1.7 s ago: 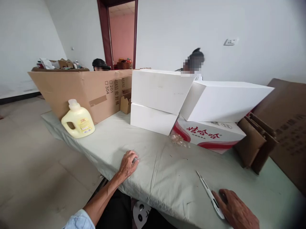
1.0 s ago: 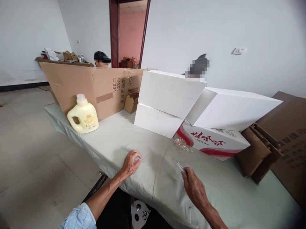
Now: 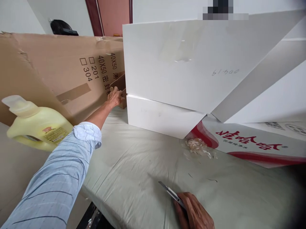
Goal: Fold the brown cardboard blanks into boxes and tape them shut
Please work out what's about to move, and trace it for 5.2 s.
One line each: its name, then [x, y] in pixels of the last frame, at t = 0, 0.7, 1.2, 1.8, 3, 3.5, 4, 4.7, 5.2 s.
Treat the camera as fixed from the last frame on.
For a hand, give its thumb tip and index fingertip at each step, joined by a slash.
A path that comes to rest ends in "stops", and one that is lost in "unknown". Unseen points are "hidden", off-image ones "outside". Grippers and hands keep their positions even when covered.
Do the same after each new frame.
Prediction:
small brown cardboard box: [120, 90] [95, 159] outside [139, 197] outside outside outside outside outside
white utility knife: [175, 197] [199, 208] outside outside outside outside outside [248, 221] hidden
left hand: [123, 97]/[122, 96] [73, 170]/[77, 172] outside outside/[114, 180] outside outside/[109, 219] outside outside outside
right hand: [176, 202]/[174, 198] [197, 204]/[196, 205] outside/[205, 214] outside/[173, 206] unknown

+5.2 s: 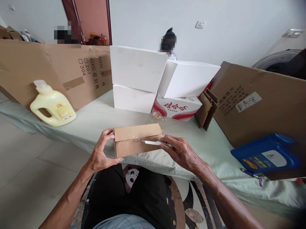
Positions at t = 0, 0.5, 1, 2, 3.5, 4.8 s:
white utility knife: [154, 143] [152, 144] [152, 144] [150, 142] [182, 151] [182, 151]
left hand: [121, 155]/[116, 138] [122, 156]/[118, 138] [123, 157]/[118, 138] [123, 157]/[119, 139] [118, 147]/[119, 130] [125, 130]/[127, 133]
right hand: [160, 144]/[157, 144] [158, 145]/[157, 145] [158, 146]/[159, 148] [156, 142]/[156, 146] [171, 138]/[169, 133] [134, 146]/[138, 133]

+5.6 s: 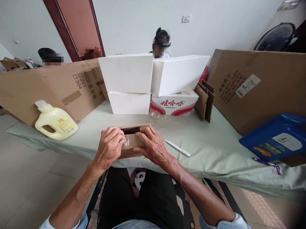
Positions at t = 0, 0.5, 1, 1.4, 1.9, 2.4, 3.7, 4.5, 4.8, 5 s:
strip of packing tape: [127, 142] [127, 141] [128, 141] [130, 143] [131, 145] [132, 146] [131, 143] [145, 128] [133, 138] [135, 137]
left hand: [124, 136]/[125, 143] [124, 138]/[125, 144] [126, 139]/[127, 146] [129, 141]/[129, 146] [131, 142]/[130, 148] [132, 142]/[130, 148] [123, 138]/[123, 143] [125, 142]/[127, 135] [121, 145]/[124, 137] [124, 143]/[126, 136]
right hand: [133, 146]/[136, 136] [132, 146]/[134, 135] [131, 148]/[133, 135] [131, 148]/[133, 135] [131, 148]/[133, 136] [132, 147]/[132, 136] [126, 158]/[131, 136] [159, 119]/[160, 126] [165, 110]/[164, 114] [145, 138]/[145, 122]

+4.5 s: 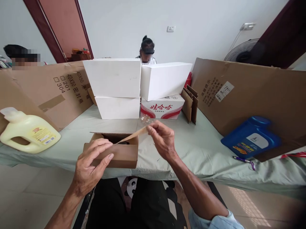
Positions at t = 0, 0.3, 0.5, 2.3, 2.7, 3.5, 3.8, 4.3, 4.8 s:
small brown cardboard box: [116, 150] [117, 149] [117, 146] hidden [122, 152] [120, 163] [121, 167] [121, 171] [120, 166]
strip of packing tape: [132, 135] [120, 147] [122, 146] [145, 118] [149, 118] hidden hidden hidden hidden
right hand: [146, 126]/[148, 133] [152, 116]/[152, 120] [132, 148]/[132, 130] [148, 117]/[146, 118] [155, 116]/[152, 117] [142, 143]/[138, 145] [137, 161]/[135, 154] [132, 170]/[128, 157] [131, 155]/[130, 151]

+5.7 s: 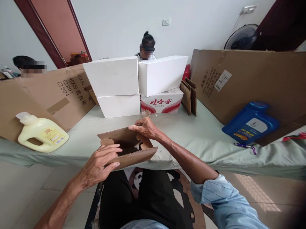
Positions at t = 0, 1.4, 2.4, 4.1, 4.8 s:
small brown cardboard box: [128, 148] [127, 148] [127, 150] [165, 149] [237, 74]
left hand: [116, 159]/[118, 159] [104, 160]/[111, 157] [102, 163]/[104, 147] unknown
right hand: [126, 126]/[142, 129] [142, 132]/[144, 139] [143, 131]/[147, 138] [176, 164]/[167, 165] [240, 91]/[240, 95]

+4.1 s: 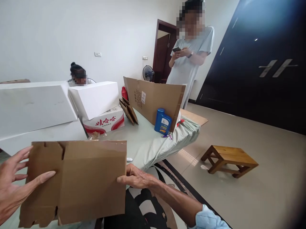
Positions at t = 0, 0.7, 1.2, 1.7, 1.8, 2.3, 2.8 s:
small brown cardboard box: [76, 182] [138, 95] [131, 108] [127, 107] [122, 108] stops
white utility knife: [129, 160] [129, 160] [129, 160] [129, 160] [129, 160] [124, 155] hidden
right hand: [117, 180]/[114, 185] [149, 103]/[149, 105] [138, 115]/[137, 115] [135, 115]/[136, 118] [132, 120]/[135, 123] [126, 157]/[127, 155] unknown

